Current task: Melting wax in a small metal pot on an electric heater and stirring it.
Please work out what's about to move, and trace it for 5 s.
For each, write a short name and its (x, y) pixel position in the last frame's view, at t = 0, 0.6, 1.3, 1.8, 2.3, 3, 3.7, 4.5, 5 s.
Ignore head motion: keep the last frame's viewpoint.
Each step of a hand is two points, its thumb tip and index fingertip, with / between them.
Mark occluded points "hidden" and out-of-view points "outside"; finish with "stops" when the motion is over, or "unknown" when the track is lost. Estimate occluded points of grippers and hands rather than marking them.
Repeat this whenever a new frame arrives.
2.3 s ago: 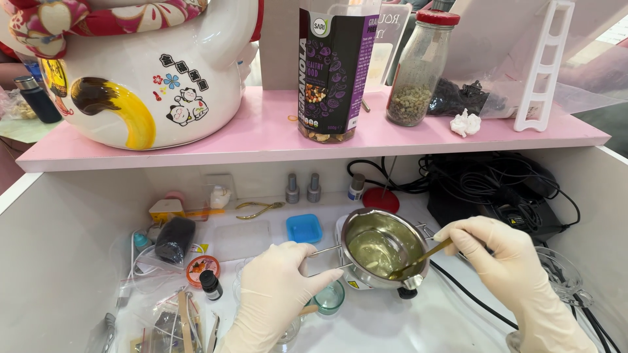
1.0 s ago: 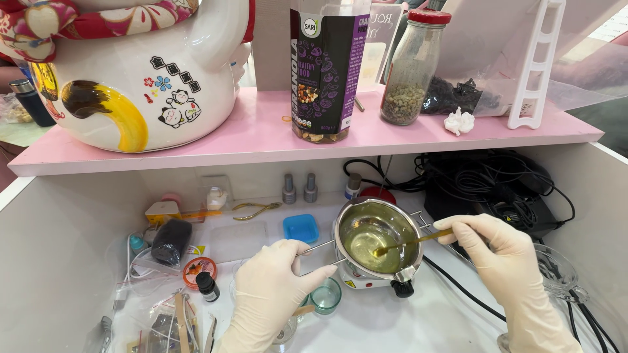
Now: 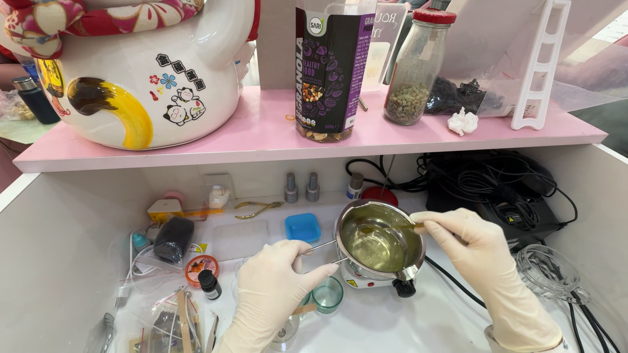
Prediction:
small steel melting pot: (379, 240) (376, 238) (369, 228) (372, 221) (373, 222) stops
long gold stirring spoon: (404, 227) (403, 230) (390, 235) (398, 224) (392, 214) (400, 233) (399, 219) (407, 228) (408, 217)
left hand: (331, 269)/(309, 253) (328, 267)/(306, 253) (321, 254)/(300, 240) (326, 245)/(305, 236) (331, 243)/(310, 233) (331, 248)/(310, 234) (329, 250)/(309, 235) stops
right hand: (430, 229)/(420, 218) (430, 228)/(422, 218) (421, 226)/(409, 221) (428, 221)/(422, 215) (415, 221)/(410, 206) (422, 215)/(413, 214) (418, 222)/(408, 219) (431, 218)/(422, 219) (443, 210)/(434, 204)

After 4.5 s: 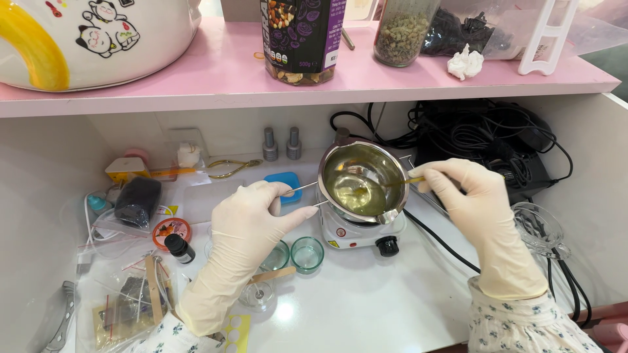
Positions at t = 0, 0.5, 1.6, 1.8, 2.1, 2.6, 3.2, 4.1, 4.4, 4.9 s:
long gold stirring spoon: (397, 183) (399, 172) (397, 199) (395, 178) (401, 193) (407, 175) (402, 178) (408, 175) (411, 174) (399, 180)
right hand: (424, 172)/(415, 174) (438, 163)/(428, 157) (439, 183)/(423, 182) (446, 170)/(430, 166) (444, 178)/(429, 175) (449, 168)/(435, 164) (447, 169)/(432, 167) (463, 165)/(444, 165) (455, 171)/(443, 167) (448, 173)/(432, 170)

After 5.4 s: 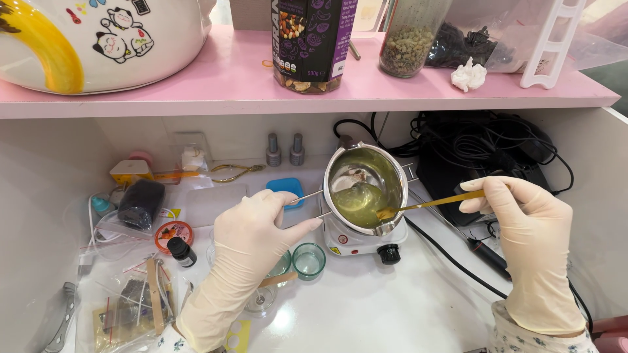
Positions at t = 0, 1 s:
right hand: (489, 184)/(472, 187) (471, 197)/(459, 190)

